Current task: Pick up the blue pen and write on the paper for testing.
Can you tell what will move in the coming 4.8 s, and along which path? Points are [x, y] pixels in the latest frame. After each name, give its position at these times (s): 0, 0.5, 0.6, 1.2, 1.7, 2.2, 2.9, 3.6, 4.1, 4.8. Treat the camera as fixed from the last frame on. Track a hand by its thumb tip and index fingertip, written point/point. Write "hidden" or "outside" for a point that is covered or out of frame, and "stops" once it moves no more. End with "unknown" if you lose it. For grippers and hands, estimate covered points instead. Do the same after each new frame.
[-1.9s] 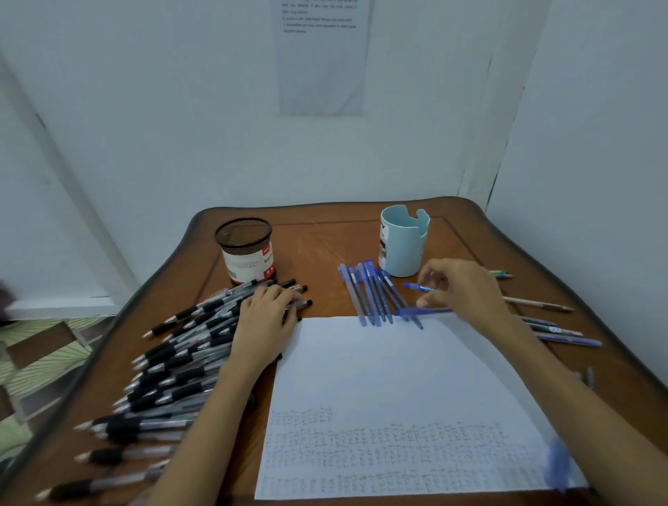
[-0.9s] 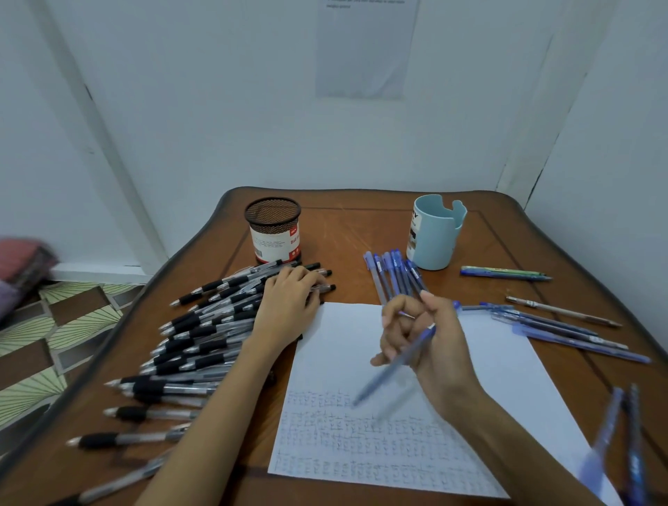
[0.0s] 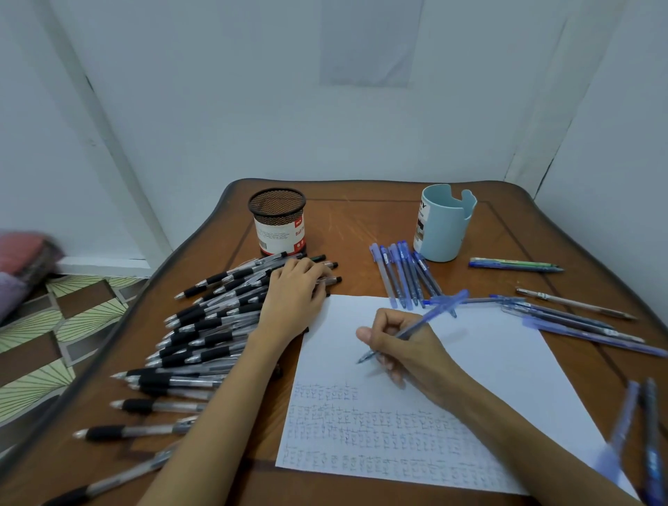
blue retractable pen: [410, 330] [393, 337] [392, 339] [395, 335] [398, 333] [410, 311] [414, 312] [433, 293] stops
blue retractable pen: [475, 300] [475, 300] [475, 300] [475, 300] [475, 300] [475, 300] [475, 300] [475, 300] [490, 298] [438, 329]
right hand: [357, 334]/[374, 351] [339, 358]/[377, 374] [341, 360]/[377, 374] [349, 352]/[381, 370] [353, 350]/[383, 366] [379, 300]/[370, 291] [400, 292]/[374, 279] [424, 291]/[425, 251] [465, 297]/[456, 288] [419, 294]/[406, 257]

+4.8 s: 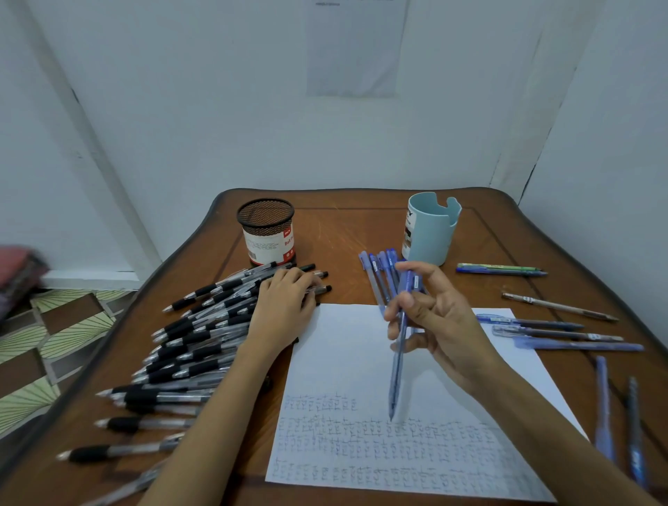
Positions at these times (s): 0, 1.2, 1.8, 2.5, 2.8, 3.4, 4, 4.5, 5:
blue retractable pen: [400, 346] [379, 345] [381, 344] [383, 338] [385, 337] [410, 325] [423, 308] [418, 299] [418, 299]
blue retractable pen: [529, 322] [529, 322] [529, 322] [529, 322] [529, 322] [529, 322] [529, 322] [529, 322] [543, 316]
right hand: [404, 303]/[392, 265] [336, 356]/[371, 377] [345, 351]/[378, 373] [346, 346]/[381, 366] [340, 343]/[378, 366] [389, 307]/[368, 304] [401, 297]/[388, 290] [419, 272]/[406, 257] [477, 302]/[479, 300]

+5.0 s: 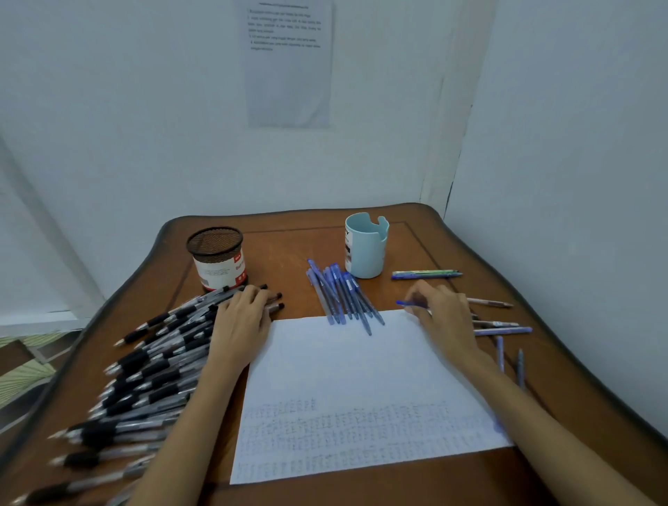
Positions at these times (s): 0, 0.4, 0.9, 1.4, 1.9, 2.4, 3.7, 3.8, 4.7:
blue retractable pen: [430, 309] [413, 376] [408, 359] [358, 329] [327, 321] [315, 330] [321, 327] [320, 327] [335, 318]
left hand: [261, 315]/[266, 302] [268, 309]/[273, 308] [299, 360]/[304, 335] [298, 335]/[304, 311] [293, 329]/[303, 311] stops
right hand: [406, 304]/[407, 302] [343, 372]/[358, 385] [364, 298]/[367, 308] [356, 305]/[333, 324] [293, 321]/[321, 341] [289, 348]/[307, 362] [294, 343]/[312, 355] [292, 340]/[311, 356] [331, 294]/[316, 300]

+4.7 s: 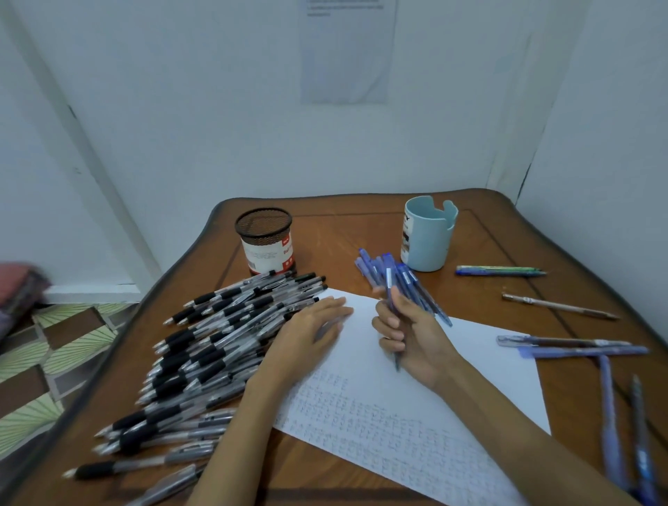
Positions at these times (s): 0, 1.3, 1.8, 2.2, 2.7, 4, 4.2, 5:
blue retractable pen: [394, 315] [408, 298] [408, 298] [408, 298] hidden hidden hidden hidden
translucent light blue stick pen: [583, 352] [583, 352] [580, 353] [489, 333] [434, 344] [387, 338] [380, 321] [373, 327]
translucent blue pen cap: [534, 353] hidden [535, 356] [440, 315] [383, 323] hidden hidden [399, 347]
right hand: [388, 288]/[370, 293] [431, 272]/[425, 257] [533, 362]/[519, 346] [434, 312]/[426, 291] [375, 315]/[380, 298] [334, 328]/[333, 350] [325, 333]/[354, 373] [331, 338]/[348, 371]

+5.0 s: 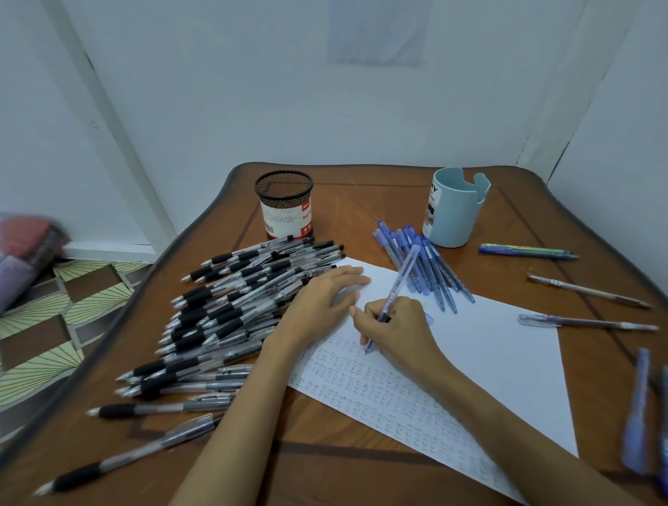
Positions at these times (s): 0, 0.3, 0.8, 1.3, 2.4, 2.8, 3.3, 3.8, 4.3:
translucent light blue stick pen: [392, 297] [395, 296] [400, 295] [507, 315] [479, 328] [466, 313] [431, 266] [457, 270] [457, 270]
clear pen with white end: [589, 323] [589, 323] [589, 323] [589, 323] [589, 323] [589, 323] [589, 323] [589, 322] [495, 333]
clear pen cap: [536, 320] [536, 320] [536, 320] [536, 320] [536, 320] [536, 320] [536, 320] [535, 319] [424, 316]
left hand: [354, 291]/[370, 278] [354, 290]/[370, 277] [355, 291]/[369, 278] [356, 288]/[373, 281] [412, 329]/[422, 323] [404, 316]/[413, 309] [344, 278]/[357, 270] [344, 280]/[359, 277] [329, 271]/[347, 268]
right hand: [349, 305]/[366, 338] [356, 302]/[366, 337] [354, 298]/[368, 336] [476, 305]/[470, 305] [426, 321]/[445, 328] [434, 312]/[441, 310] [414, 275]/[420, 258] [547, 325]/[539, 311] [429, 312]/[426, 284]

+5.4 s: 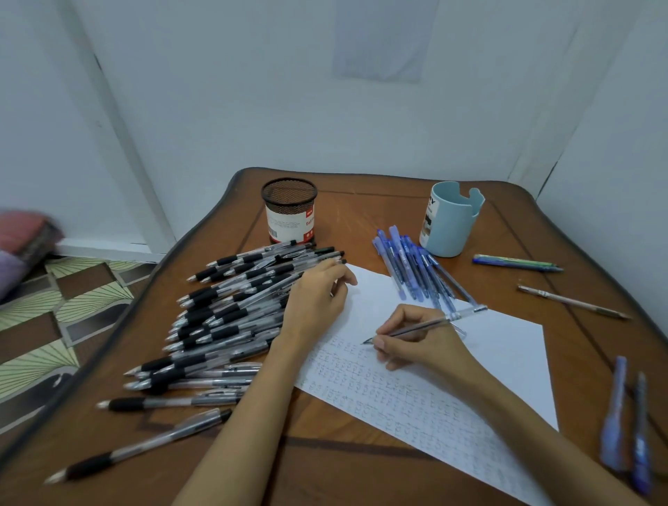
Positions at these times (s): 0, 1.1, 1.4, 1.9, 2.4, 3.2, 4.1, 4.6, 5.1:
clear pen with white end: [426, 326] [430, 332] [430, 332] [432, 331] [547, 290] [507, 292] [450, 289] [425, 275] [416, 274]
clear pen cap: [458, 331] [458, 331] [458, 331] [458, 331] [458, 331] [433, 314] [411, 300] [381, 279] [420, 299]
left hand: [337, 282]/[351, 283] [338, 285]/[353, 289] [339, 285]/[354, 289] [340, 286]/[354, 290] [429, 329]/[456, 299] [432, 316]/[434, 309] [406, 305]/[413, 299] [380, 280]/[395, 273] [356, 276]/[371, 262]
right hand: [372, 342]/[378, 340] [378, 351]/[391, 357] [377, 349]/[392, 355] [380, 347]/[394, 353] [489, 291]/[503, 294] [447, 301]/[464, 306] [452, 271]/[428, 286] [451, 270]/[453, 268] [429, 293]/[444, 268]

